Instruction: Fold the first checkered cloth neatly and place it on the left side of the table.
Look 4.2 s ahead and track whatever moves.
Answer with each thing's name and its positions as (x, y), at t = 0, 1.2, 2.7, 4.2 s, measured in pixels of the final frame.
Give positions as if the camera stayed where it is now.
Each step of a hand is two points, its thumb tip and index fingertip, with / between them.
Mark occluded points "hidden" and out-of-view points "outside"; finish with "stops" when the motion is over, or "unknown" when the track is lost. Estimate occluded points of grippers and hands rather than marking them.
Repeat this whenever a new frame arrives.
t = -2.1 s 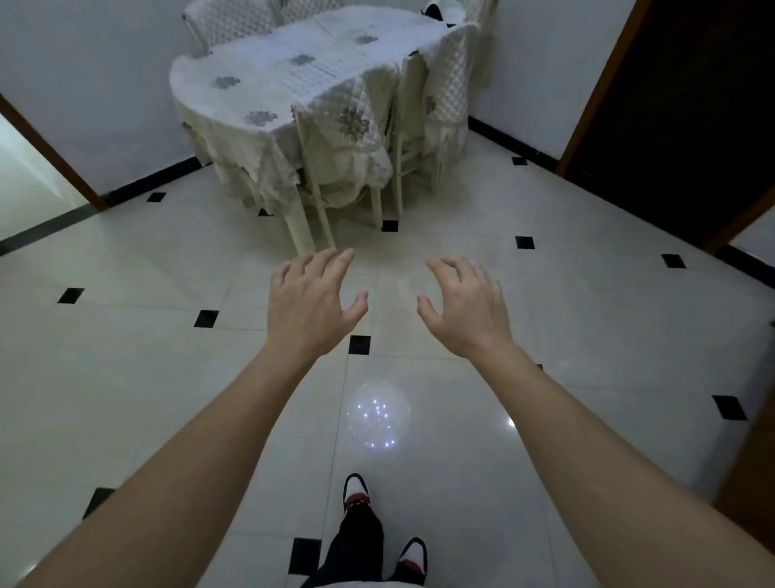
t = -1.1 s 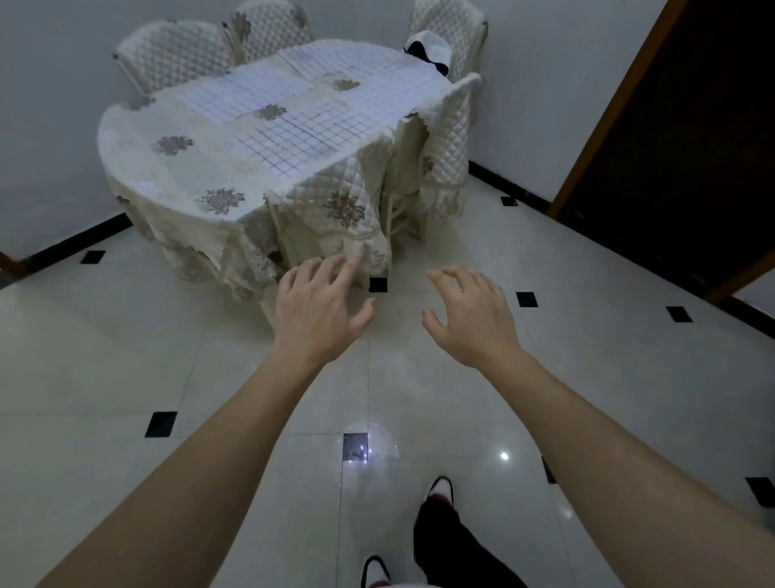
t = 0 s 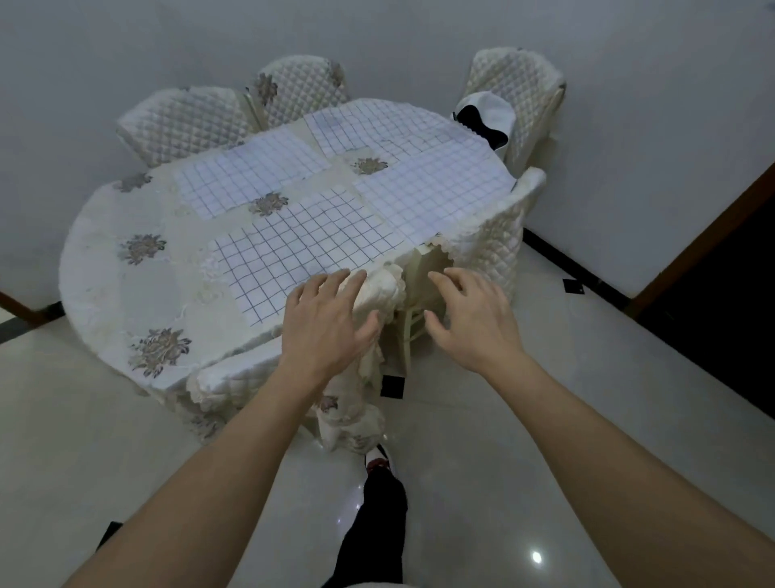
white cloth with black grid lines: (303, 246) (303, 246) (300, 254) (310, 266)
left hand: (373, 312)/(356, 278) (302, 278)/(285, 270) (287, 300)/(291, 287) (242, 254)/(242, 257)
right hand: (430, 315)/(437, 281) (354, 237)/(344, 220) (364, 265)/(343, 259) (315, 215)/(314, 216)

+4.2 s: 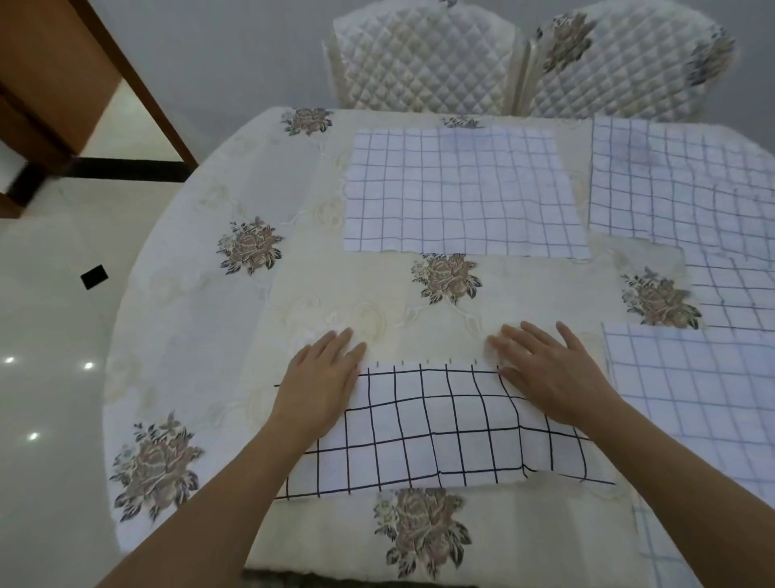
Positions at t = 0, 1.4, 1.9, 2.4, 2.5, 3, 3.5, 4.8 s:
white cloth with black grid lines: (442, 427) (436, 432) (440, 426) (438, 420) (439, 420) (438, 420) (441, 420) (493, 439)
left hand: (352, 371)/(356, 355) (403, 488)/(404, 426) (402, 446)/(397, 393) (383, 424)/(375, 376) (370, 422)/(362, 375) (404, 437)/(399, 386) (379, 429)/(374, 379) (573, 439)/(601, 413)
right hand: (509, 372)/(505, 352) (550, 500)/(547, 427) (496, 438)/(512, 391) (495, 427)/(514, 378) (498, 425)/(517, 376) (454, 427)/(475, 379) (527, 431)/(554, 387) (583, 433)/(607, 445)

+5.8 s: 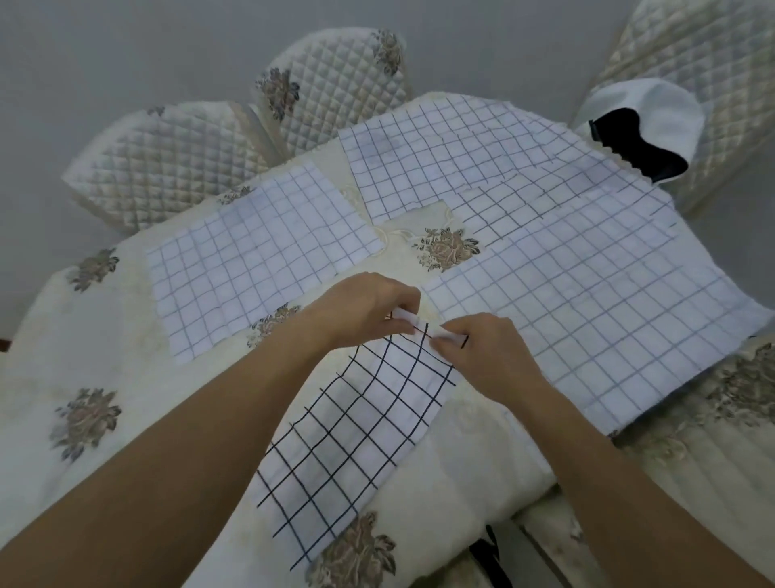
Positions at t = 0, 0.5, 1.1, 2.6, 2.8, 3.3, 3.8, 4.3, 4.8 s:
white cloth with black grid lines: (354, 430) (294, 478) (320, 467) (301, 492) (304, 494) (294, 499) (289, 503) (307, 490) (313, 488)
left hand: (415, 329)/(404, 323) (265, 479)/(267, 474) (250, 505)/(258, 501) (227, 576)/(240, 534) outside/(246, 559) (213, 587)/(234, 552) (266, 520)/(266, 469) (305, 489)/(281, 442) (320, 516)/(289, 467)
right hand: (434, 338)/(462, 364) (289, 507)/(286, 493) (306, 555)/(305, 537) (268, 566)/(274, 545) (278, 564)/(280, 541) (256, 576)/(259, 552) (280, 500)/(283, 472) (310, 466)/(324, 414) (324, 499)/(344, 435)

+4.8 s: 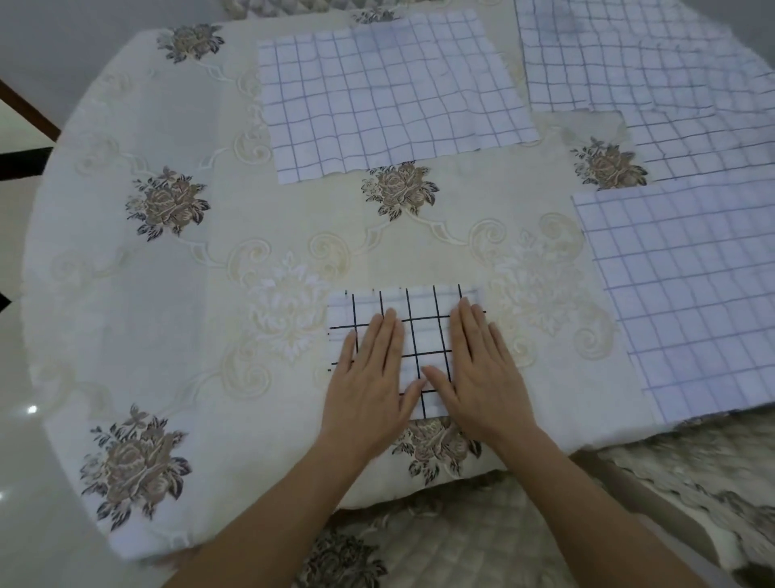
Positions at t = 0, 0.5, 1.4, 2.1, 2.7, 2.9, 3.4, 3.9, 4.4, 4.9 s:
white cloth with black grid lines: (418, 352) (419, 350) (404, 353) (418, 376) (456, 351) (462, 344) (441, 334) (432, 344) (422, 347) (431, 347)
left hand: (422, 378)/(396, 323) (427, 372)/(401, 313) (357, 341)/(318, 291) (471, 348)/(501, 340) (509, 298)/(515, 295) (496, 282)/(510, 287) (411, 312)/(422, 316) (370, 339)/(404, 311) (420, 359)/(389, 317) (422, 360)/(388, 318)
right hand: (429, 365)/(461, 313) (435, 358)/(469, 305) (450, 353)/(481, 298) (498, 362)/(506, 366) (537, 320)/(544, 330) (530, 323)/(536, 318) (430, 383)/(431, 377) (400, 391)/(402, 384) (412, 335)/(416, 292) (429, 356)/(442, 293)

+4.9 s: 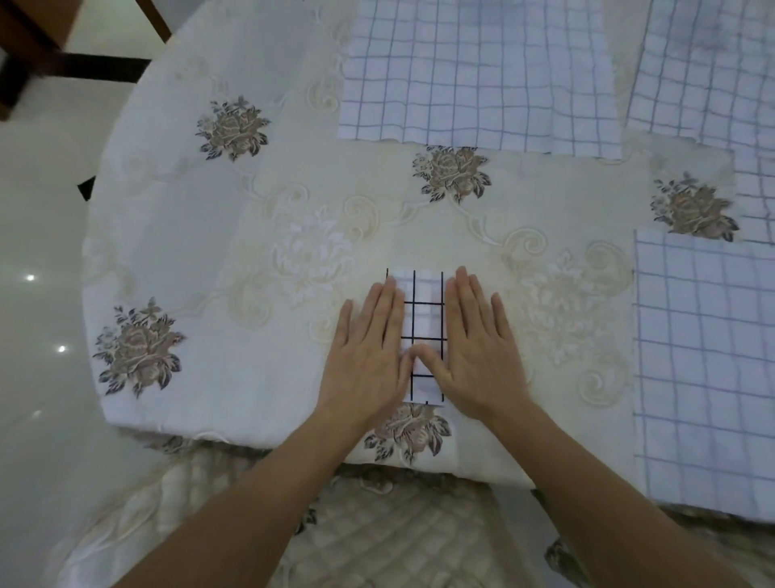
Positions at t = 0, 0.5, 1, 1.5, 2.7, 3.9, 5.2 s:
white cloth with black grid lines: (425, 336) (423, 337) (419, 337) (420, 338) (423, 339) (409, 336) outside
left hand: (412, 345)/(393, 294) (396, 367)/(380, 312) (401, 321)/(389, 269) (404, 364)/(389, 309) (384, 329)/(375, 331) (363, 322)/(369, 329) outside
right hand: (419, 343)/(455, 288) (446, 371)/(473, 320) (426, 329)/(459, 275) (430, 366)/(459, 315) (461, 331)/(471, 337) (462, 317)/(446, 330) outside

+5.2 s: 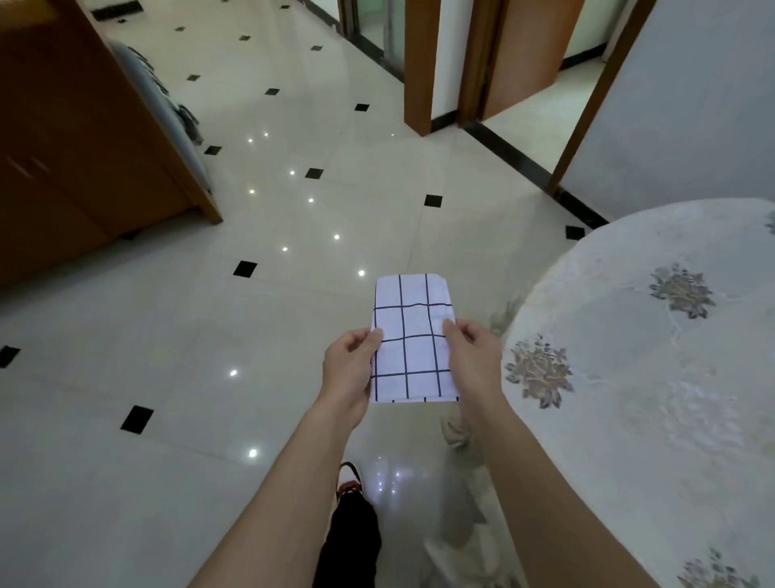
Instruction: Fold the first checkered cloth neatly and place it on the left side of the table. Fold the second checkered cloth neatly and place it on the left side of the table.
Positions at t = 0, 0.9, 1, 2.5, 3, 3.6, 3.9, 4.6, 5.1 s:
white cloth with black grid lines: (413, 338) (420, 162) (441, 145) (739, 167) outside outside outside outside outside
left hand: (380, 335)/(383, 339) (399, 152)/(400, 160) (420, 135)/(421, 143) (744, 151)/(738, 156) outside outside outside outside outside
right hand: (447, 326)/(438, 338) (446, 160)/(436, 163) (467, 143)/(457, 146) (756, 182)/(739, 178) outside outside outside/(767, 258) outside outside

